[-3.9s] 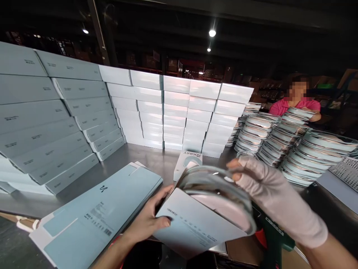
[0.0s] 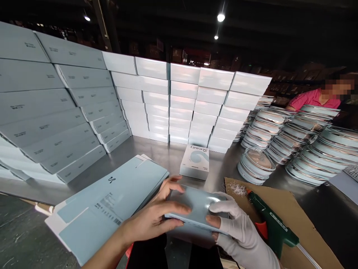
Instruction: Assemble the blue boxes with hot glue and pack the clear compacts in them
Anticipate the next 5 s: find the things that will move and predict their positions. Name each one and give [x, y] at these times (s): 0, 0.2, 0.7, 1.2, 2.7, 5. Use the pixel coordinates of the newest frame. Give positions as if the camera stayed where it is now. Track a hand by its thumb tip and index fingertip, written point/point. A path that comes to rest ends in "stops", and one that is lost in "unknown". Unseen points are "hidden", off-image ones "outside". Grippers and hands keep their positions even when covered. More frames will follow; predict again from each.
light blue cardboard box: [195, 213] [194, 209] [202, 154] stops
light blue cardboard box: [109, 203] [109, 203] [109, 203] [116, 199] [191, 230] [198, 236]
left hand: [182, 220]/[191, 217] [179, 213]/[180, 202] [144, 177]/[144, 171] [122, 172]/[115, 167] [172, 248]/[182, 218] [192, 256]/[197, 225]
right hand: [216, 227]/[205, 218] [220, 226]/[228, 200] [207, 177]/[212, 159] [198, 168]/[195, 155] [225, 229]/[231, 208] unknown

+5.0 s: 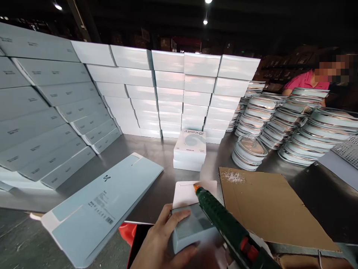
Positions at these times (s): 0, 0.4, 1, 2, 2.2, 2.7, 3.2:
green hot glue gun: hidden [270, 232] [269, 207] stops
light blue cardboard box: [193, 224] [195, 232] [200, 236] [204, 225] [202, 235] [170, 206] [193, 211]
bunch of clear compacts: [252, 147] [252, 147] [252, 147] [252, 147] [252, 147] [252, 145] [255, 165]
left hand: [187, 244]/[190, 214] [181, 242]/[183, 213] [188, 255]/[190, 226] [182, 229]/[165, 187] [173, 249]/[177, 201] [150, 208]/[154, 191] [172, 210]/[182, 180]

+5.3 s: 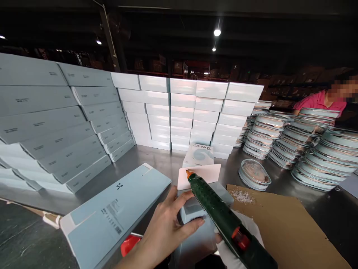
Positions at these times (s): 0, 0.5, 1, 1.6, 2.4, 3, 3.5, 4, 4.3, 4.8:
green hot glue gun: [227, 220] [259, 224] [279, 226] [277, 230] stops
light blue cardboard box: [199, 213] [204, 214] [196, 215] [195, 216] [220, 183] [198, 152] stops
light blue cardboard box: [115, 211] [115, 211] [115, 211] [115, 211] [115, 211] [122, 209] [159, 234] [191, 253] [203, 227] [198, 244]
left hand: [200, 217]/[200, 195] [196, 218]/[196, 196] [183, 230]/[190, 204] [181, 225]/[180, 206] [160, 197]/[157, 179] [132, 186]/[120, 183] [132, 226]/[127, 222] unknown

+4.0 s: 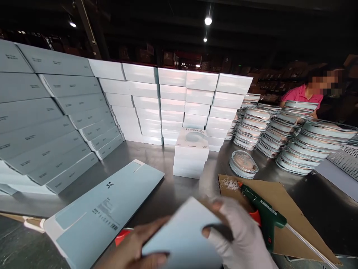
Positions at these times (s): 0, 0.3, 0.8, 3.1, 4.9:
green hot glue gun: [266, 212] [266, 212] [266, 212] [283, 236] [274, 219]
light blue cardboard box: [185, 238] [195, 213] [191, 229] [196, 243] hidden
right hand: [209, 228]/[210, 211] [225, 208]/[227, 170] [214, 212]/[210, 192] [269, 243]/[260, 249] [247, 165]/[245, 157]

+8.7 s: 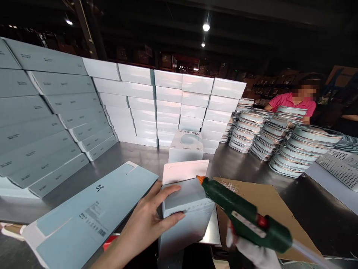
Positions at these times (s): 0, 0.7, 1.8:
green hot glue gun: [246, 217] [262, 223] [262, 223]
light blue cardboard box: [186, 205] [183, 207] [209, 200]
left hand: [179, 209]/[181, 189] [169, 223]/[176, 199] [157, 198]/[154, 178]
right hand: [247, 220]/[231, 226] [220, 214]/[229, 176] [218, 208]/[219, 194]

